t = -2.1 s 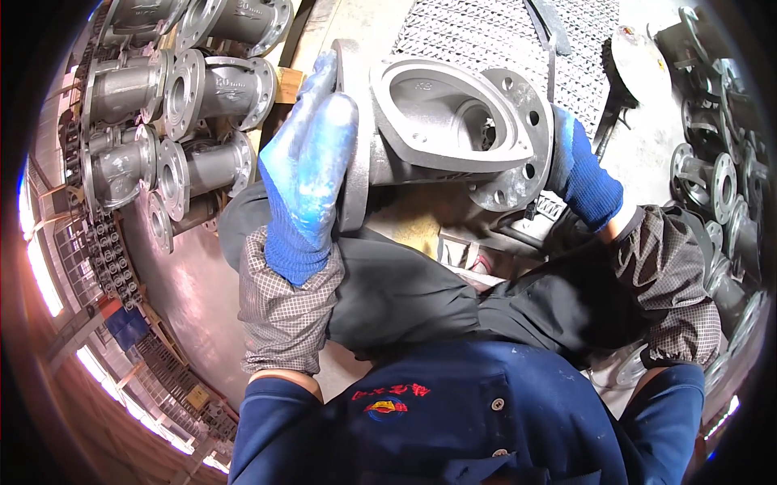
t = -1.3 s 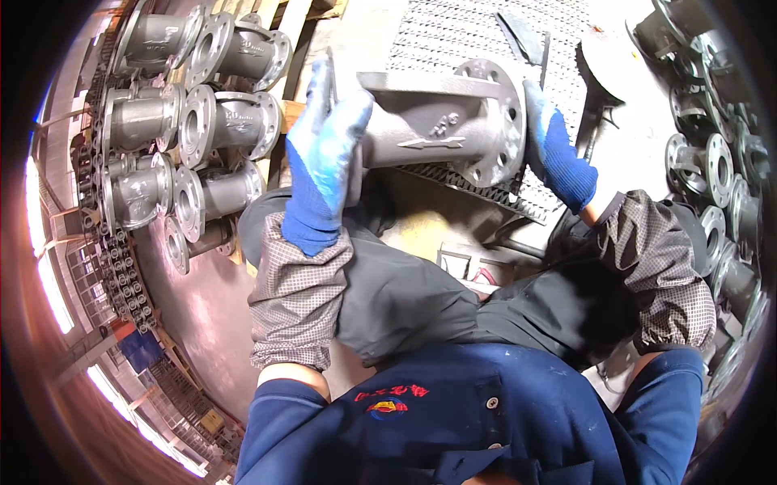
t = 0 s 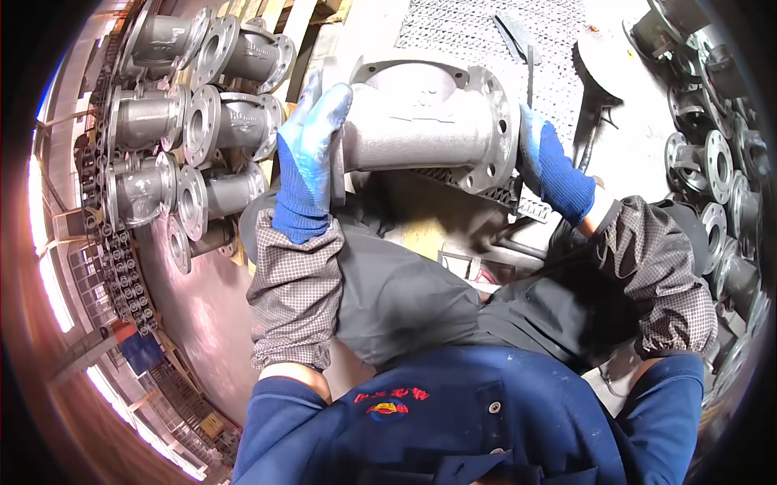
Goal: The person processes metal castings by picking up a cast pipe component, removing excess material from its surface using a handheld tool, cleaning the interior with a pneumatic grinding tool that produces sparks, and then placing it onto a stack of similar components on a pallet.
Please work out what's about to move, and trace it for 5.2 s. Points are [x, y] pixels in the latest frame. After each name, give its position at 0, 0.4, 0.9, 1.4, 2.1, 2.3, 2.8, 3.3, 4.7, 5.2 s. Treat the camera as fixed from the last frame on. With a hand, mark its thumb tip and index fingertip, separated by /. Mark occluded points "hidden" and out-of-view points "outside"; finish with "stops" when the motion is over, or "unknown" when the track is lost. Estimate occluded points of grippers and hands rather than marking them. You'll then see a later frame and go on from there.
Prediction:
gray flanged pipe casting: [422, 126] [435, 114] [444, 85] [438, 136] [436, 131] stops
thin metal scraper blade: [531, 95] [547, 74] [526, 169] [551, 136] [480, 102] [480, 95] [464, 98] [477, 108] [472, 106] [457, 98]
left hand: [343, 114]/[348, 78] [330, 70]/[347, 39] [432, 123]/[403, 29] [379, 142]/[350, 79] [402, 139]/[361, 69] [401, 140]/[364, 70] [403, 142]/[368, 70] [408, 143]/[370, 72] [403, 143]/[361, 68] [402, 144]/[362, 71]
right hand: [504, 125]/[503, 105] [516, 129]/[516, 91] [529, 128]/[526, 124] [525, 164]/[518, 144] [499, 117]/[482, 88] [496, 114]/[477, 87] [490, 127]/[468, 84] [507, 137]/[462, 93] [512, 131]/[457, 89] [505, 119]/[463, 84]

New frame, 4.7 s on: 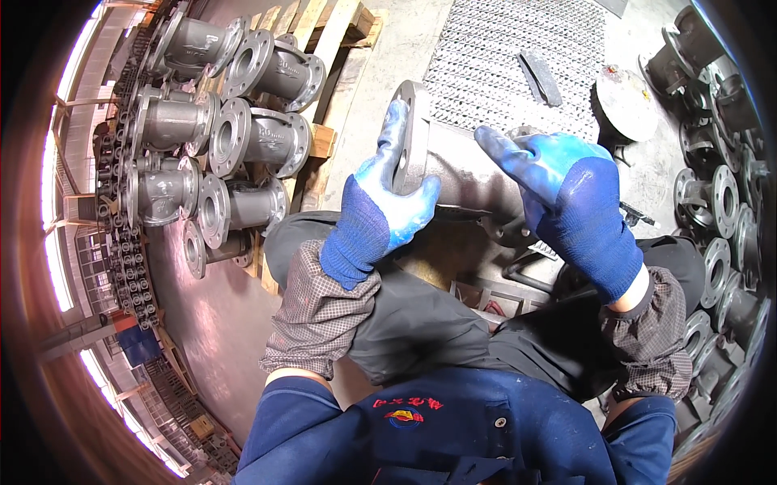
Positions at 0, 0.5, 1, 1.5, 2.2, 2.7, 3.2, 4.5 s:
gray flanged pipe casting: [463, 167] [464, 169] [463, 168] [472, 173] [484, 163] stops
thin metal scraper blade: [498, 152] [484, 142] [486, 137] [611, 131] [572, 205] [524, 141] [515, 155] [490, 175]
left hand: [431, 179]/[397, 104] [429, 180]/[397, 106] [426, 179]/[396, 107] [411, 173]/[389, 109] [451, 147]/[406, 89] [459, 154]/[412, 96] [466, 161]/[422, 98] [457, 162]/[414, 96]
right hand: [532, 175]/[487, 136] [526, 163]/[491, 129] [525, 165]/[493, 129] [621, 126]/[603, 113] [566, 197]/[562, 179] [564, 181]/[541, 131] [556, 199]/[531, 150] [518, 213]/[504, 171]

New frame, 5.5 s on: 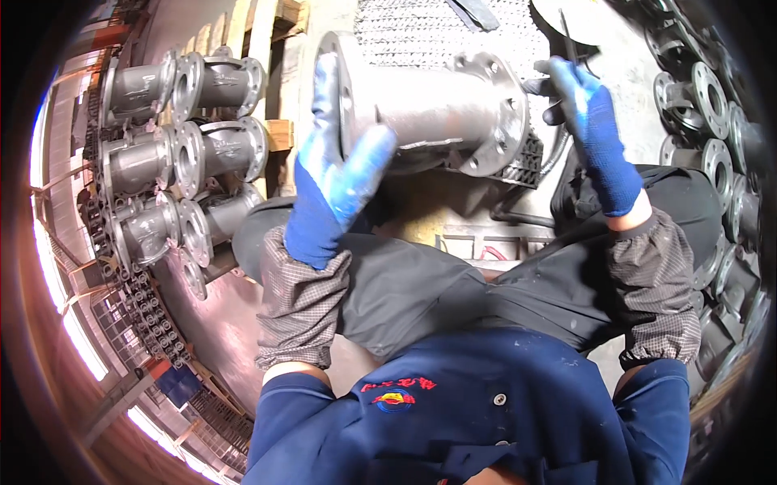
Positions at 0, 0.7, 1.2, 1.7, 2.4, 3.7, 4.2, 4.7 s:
gray flanged pipe casting: [425, 112] [417, 79] [403, 78] [402, 90] [419, 110] [387, 105] [378, 91] [378, 93]
thin metal scraper blade: [571, 58] [549, 63] [540, 55] [531, 58] [542, 78] [498, 55] [454, 37] [459, 37]
left hand: [380, 126]/[354, 67] [341, 59]/[343, 20] [301, 39]/[323, 31] [298, 60]/[320, 50] [343, 96]/[354, 55] [339, 45]/[340, 22] [333, 16]/[348, 16] [332, 21]/[347, 18]
right hand: [551, 60]/[541, 69] [524, 63]/[512, 75] [509, 57]/[502, 55] [504, 68]/[496, 77] [518, 123]/[508, 94] [505, 72]/[490, 50] [490, 62]/[463, 41] [484, 61]/[461, 36]

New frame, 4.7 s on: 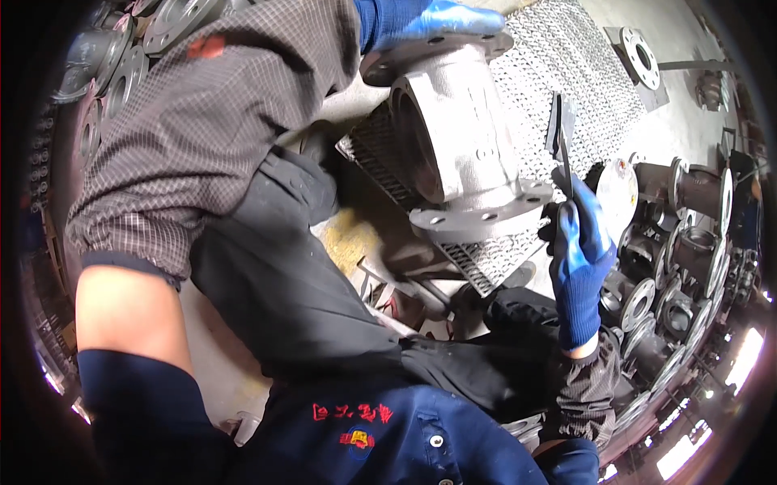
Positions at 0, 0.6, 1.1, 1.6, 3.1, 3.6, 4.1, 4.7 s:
gray flanged pipe casting: [456, 133] [510, 223] [480, 219] [451, 254] [520, 189] [496, 196] [461, 204] [474, 191]
thin metal scraper blade: [567, 173] [640, 245] [600, 233] [587, 246] [598, 240] [563, 250] [530, 252] [548, 221]
left hand: [502, 38]/[500, 42] [545, 247]/[582, 195] [485, 256]/[526, 217] [374, 141]/[410, 136] [492, 82]/[502, 95] [460, 156]/[494, 120] [440, 212]/[445, 106] [469, 145]/[474, 63]
right hand: [563, 209]/[570, 176] [619, 246]/[599, 223] [577, 241]/[564, 221] [557, 237]/[564, 207] [574, 235]/[567, 219] [538, 248]/[528, 229] [511, 248]/[492, 229] [524, 216]/[510, 199]

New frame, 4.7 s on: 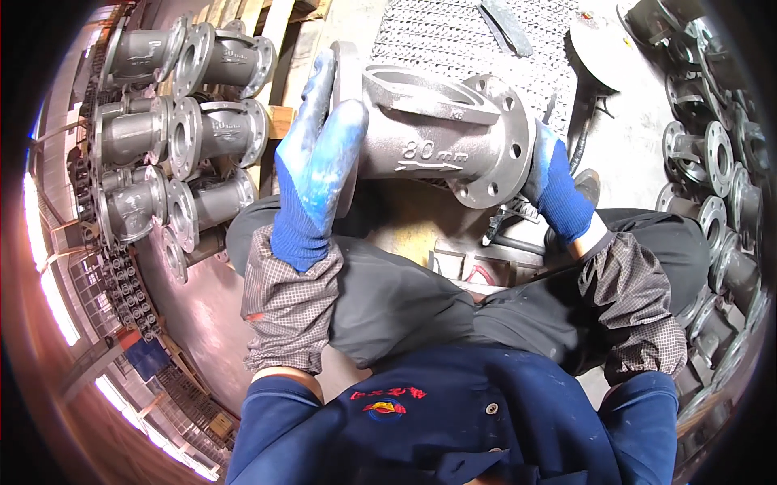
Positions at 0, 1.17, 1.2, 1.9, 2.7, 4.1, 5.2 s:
gray flanged pipe casting: [431, 133] [440, 109] [433, 112] [439, 108] stops
thin metal scraper blade: [546, 116] [574, 102] [583, 84] [479, 140] [466, 123] [468, 123] [473, 122]
left hand: [357, 111]/[331, 59] [363, 93]/[376, 56] [358, 93]/[368, 57] [384, 92]/[348, 34] [381, 92]/[370, 45] [382, 98]/[385, 59] [379, 93]/[389, 62]
right hand: [516, 126]/[501, 119] [541, 118]/[534, 108] [559, 105]/[544, 105] [503, 181]/[494, 137] [494, 167]/[480, 121] [501, 177]/[482, 123] [495, 170]/[488, 118]

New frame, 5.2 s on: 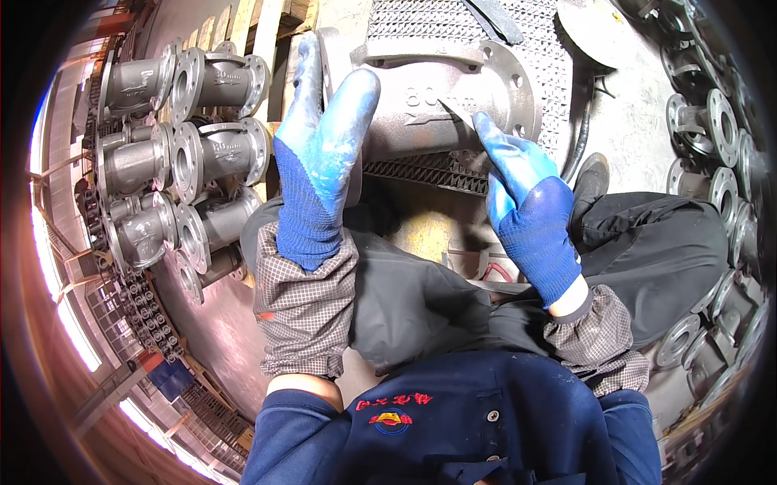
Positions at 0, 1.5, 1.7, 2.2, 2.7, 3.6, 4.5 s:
gray flanged pipe casting: [432, 105] [429, 104] [429, 103] [433, 100] [425, 105] [418, 102] [415, 104]
thin metal scraper blade: [467, 119] [486, 61] [473, 64] [471, 64] [492, 31] [445, 110] [438, 112]
left hand: [367, 100]/[371, 68] [369, 104]/[373, 67] [369, 97]/[375, 62] [373, 92]/[362, 48] [359, 99]/[360, 59] [353, 95]/[359, 57] [361, 94]/[365, 55]
right hand: [496, 166]/[483, 113] [458, 104]/[505, 35] [444, 83]/[494, 21] [439, 81]/[493, 24] [491, 65]/[516, 31] [493, 135]/[457, 92] [499, 131]/[447, 100]

